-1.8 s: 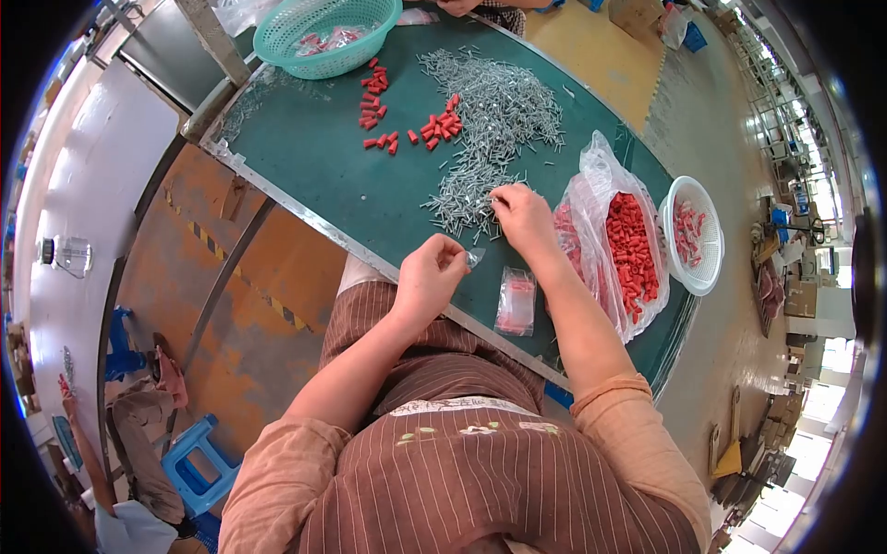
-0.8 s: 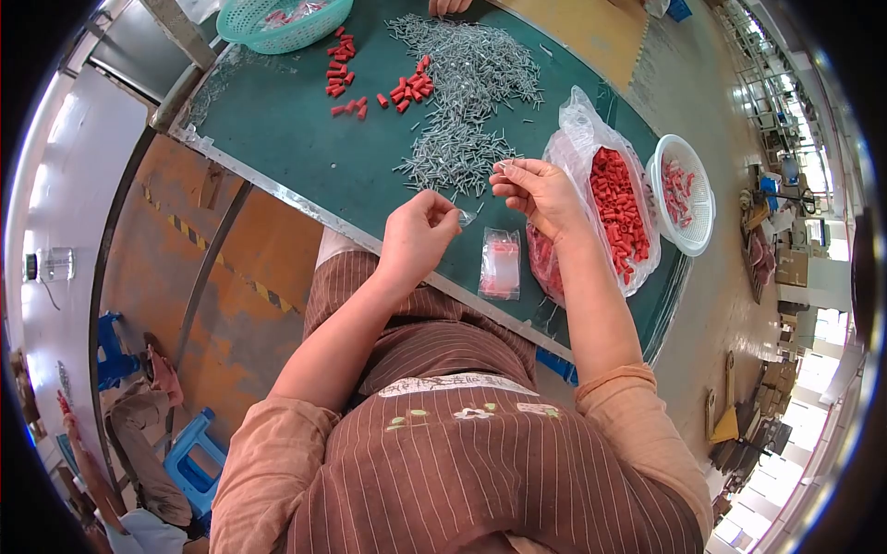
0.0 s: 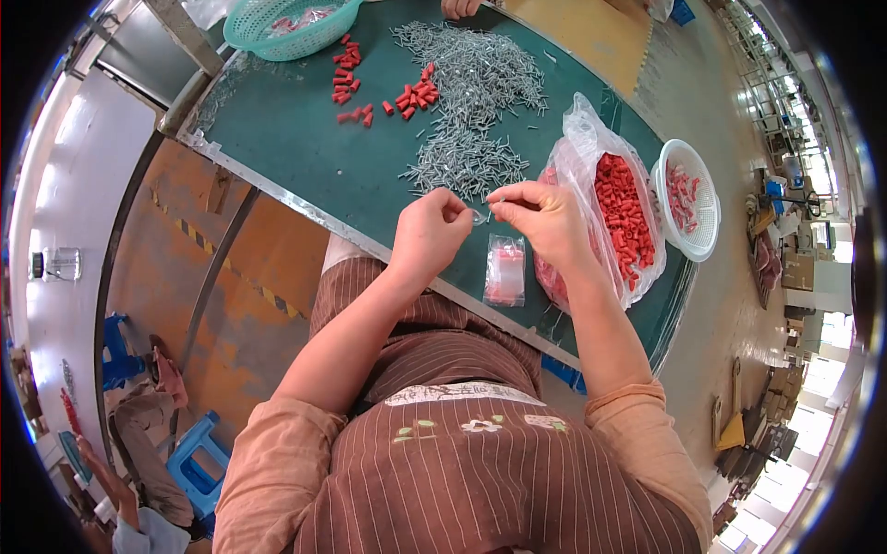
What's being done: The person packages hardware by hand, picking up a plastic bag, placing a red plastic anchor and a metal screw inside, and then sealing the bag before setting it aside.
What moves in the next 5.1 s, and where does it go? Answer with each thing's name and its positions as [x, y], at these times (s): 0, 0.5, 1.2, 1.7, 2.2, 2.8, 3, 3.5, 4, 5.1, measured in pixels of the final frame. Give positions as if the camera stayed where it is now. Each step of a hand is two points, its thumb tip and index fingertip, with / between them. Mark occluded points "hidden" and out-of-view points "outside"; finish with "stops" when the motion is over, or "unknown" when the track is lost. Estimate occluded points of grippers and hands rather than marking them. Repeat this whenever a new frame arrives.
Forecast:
small clear zip bag: [478, 217] [487, 221] [490, 227] [484, 221] [458, 207] hidden hidden hidden [502, 227] [505, 233]
red plastic anchors: hidden hidden hidden hidden hidden hidden hidden [514, 216] [499, 225] [503, 237]
left hand: [466, 215]/[459, 215] [479, 219]/[473, 219] [486, 219]/[479, 221] [468, 218]/[465, 225] [451, 208]/[449, 218] [459, 220]/[461, 225] [459, 225]/[459, 230] [492, 231]/[490, 235] [492, 223]/[490, 228] [501, 218]/[499, 226]
right hand: [499, 206]/[492, 198] [500, 218]/[492, 211] [509, 235]/[506, 227] [594, 197]/[595, 187] [602, 204]/[604, 194] [624, 198]/[622, 202] [632, 205]/[628, 200] [527, 218]/[516, 211] [528, 228]/[519, 212] [518, 236]/[514, 220]

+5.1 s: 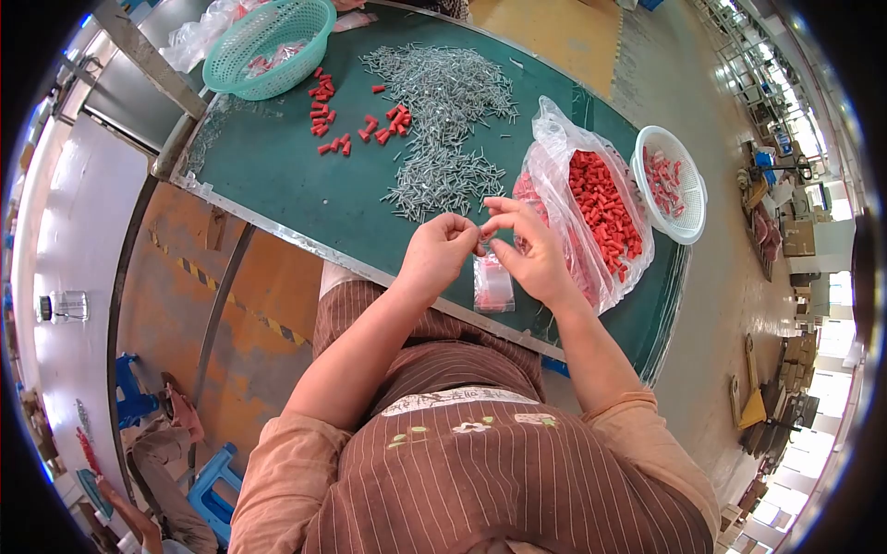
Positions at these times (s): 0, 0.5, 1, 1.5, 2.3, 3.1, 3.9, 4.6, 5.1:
small clear zip bag: [482, 242] [503, 225] [497, 238] [503, 234] [519, 232] [580, 210] hidden hidden hidden
red plastic anchors: [481, 247] [489, 244] [497, 242] [503, 235] [519, 233] [581, 212] hidden hidden hidden
left hand: [477, 229]/[477, 236] [480, 231]/[477, 222] [489, 237]/[487, 237] [493, 231]/[491, 230] [513, 245]/[512, 250] [514, 236]/[521, 236] [500, 247]/[465, 206] [464, 250]/[463, 253] [471, 237]/[472, 229]
right hand: [494, 243]/[488, 229] [508, 236]/[512, 230] [513, 236]/[513, 228] [518, 234]/[516, 213] [534, 219]/[538, 202] [607, 203]/[608, 191] [462, 279]/[465, 254] [490, 224]/[487, 224] [488, 239]/[491, 203]

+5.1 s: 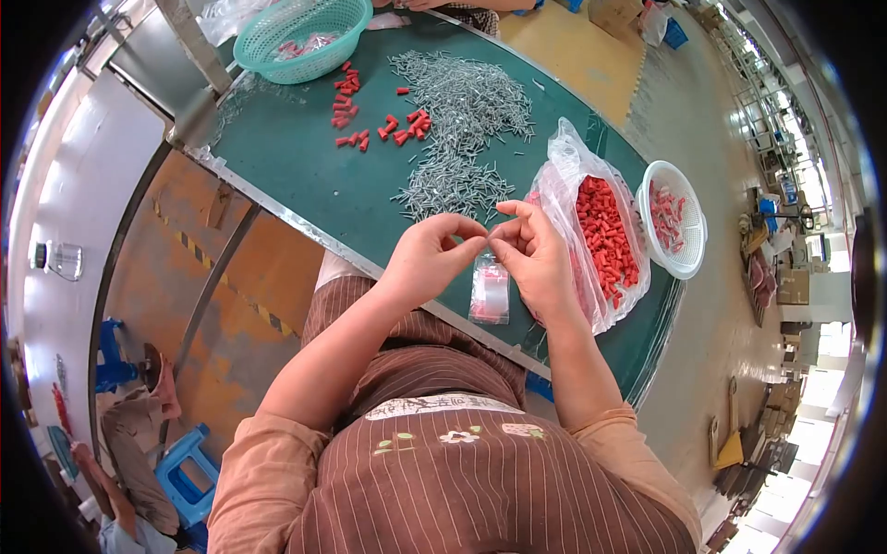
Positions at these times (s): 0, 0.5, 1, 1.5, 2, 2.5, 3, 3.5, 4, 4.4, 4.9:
small clear zip bag: [488, 247] [489, 243] [478, 243] [475, 245] [472, 254] [448, 245] [446, 246] [444, 244] [447, 240] [458, 230] [470, 232]
pinch of metal screws: hidden hidden hidden hidden hidden hidden [466, 183] [472, 192] [483, 188] [458, 223] [469, 228]
left hand: [478, 244]/[479, 237] [479, 248]/[476, 249] [483, 265]/[476, 263] [482, 265]/[476, 267] [473, 259]/[468, 261] [431, 253]/[430, 254] [427, 248]/[428, 245] [426, 242]/[425, 240] [430, 239]/[426, 238] [450, 228]/[443, 226] [458, 231]/[453, 232]
right hand: [493, 248]/[501, 214] [501, 246]/[511, 215] [493, 258]/[492, 251] [490, 261]/[490, 257] [477, 273]/[476, 267] [453, 204]/[453, 186] [469, 184]/[464, 182] [479, 185]/[475, 186] [487, 186]/[483, 190] [466, 224]/[465, 224] [478, 231]/[480, 222]

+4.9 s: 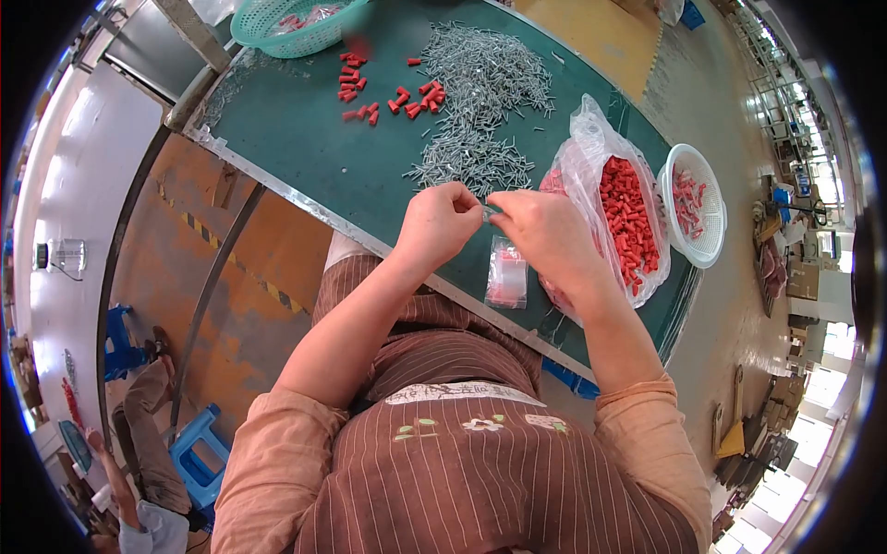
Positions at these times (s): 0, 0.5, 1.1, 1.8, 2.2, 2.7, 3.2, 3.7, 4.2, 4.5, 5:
small clear zip bag: [489, 213] [480, 204] [503, 242] [510, 244] [509, 243] [522, 244] [521, 248] [524, 249] [519, 251] [529, 244] [538, 243]
red plastic anchors: hidden hidden hidden hidden hidden [555, 236] [542, 239] [530, 241] [521, 250] [527, 250] [537, 250]
left hand: [476, 212]/[471, 213] [465, 200]/[463, 204] [491, 230]/[486, 234] [499, 243]/[491, 239] [496, 239]/[489, 235] [513, 235]/[505, 231] [514, 235]/[506, 234] [516, 235]/[508, 237] [519, 239]/[512, 243] [523, 246]/[519, 245] [528, 245]/[525, 245]
right hand: [499, 214]/[501, 204] [503, 201]/[490, 187] [631, 223]/[635, 212] [629, 212]/[626, 204] [629, 212]/[623, 205] [568, 242]/[561, 225] [539, 250]/[540, 246] [542, 244]/[544, 241] [533, 253]/[536, 243] [536, 251]/[542, 246] [550, 251]/[552, 239]

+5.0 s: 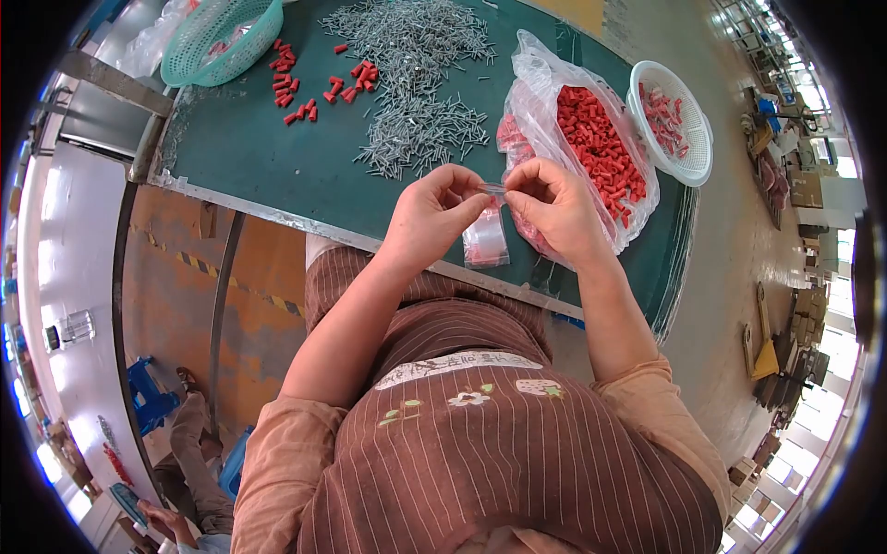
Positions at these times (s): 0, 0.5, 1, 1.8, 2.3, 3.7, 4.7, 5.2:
pack of empty zip bags: [485, 235] [485, 235] [485, 235] [483, 228] [478, 228] [471, 210] [478, 183] [481, 205]
left hand: [483, 197]/[481, 198] [473, 192]/[470, 191] [484, 194]/[484, 193] [448, 226]/[443, 208] [461, 245]/[456, 216] [467, 213]/[467, 219] [447, 192]/[437, 181] [473, 210]/[466, 208]
right hand: [509, 198]/[509, 185] [508, 190]/[507, 173] [501, 198]/[501, 182] [522, 238]/[524, 212] [489, 235]/[488, 206] [505, 203]/[513, 171] [500, 193]/[502, 197] [489, 206]/[497, 207]

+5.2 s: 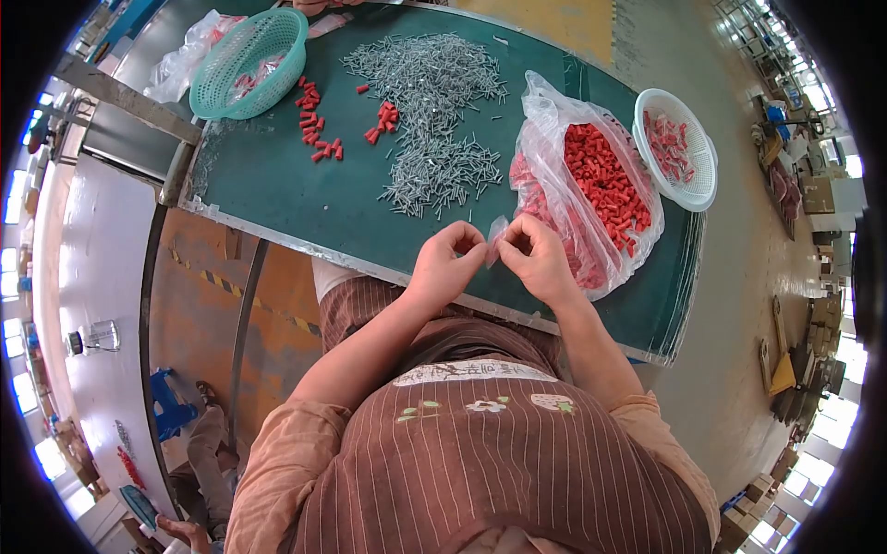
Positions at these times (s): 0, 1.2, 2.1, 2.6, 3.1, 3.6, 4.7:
pack of empty zip bags: [495, 241] [497, 232] [520, 246] [512, 248] [509, 250] [500, 256] [492, 253]
left hand: [487, 249]/[480, 246] [501, 247]/[489, 254] [511, 251]/[511, 239] [521, 256]/[505, 256] [522, 263]/[502, 262] [499, 276]/[485, 262] [470, 236]/[497, 266]
right hand: [500, 244]/[508, 245] [515, 248]/[517, 236] [540, 260]/[531, 239] [530, 261]/[529, 238] [526, 261]/[528, 243] [510, 268]/[498, 249] [518, 246]/[499, 231]

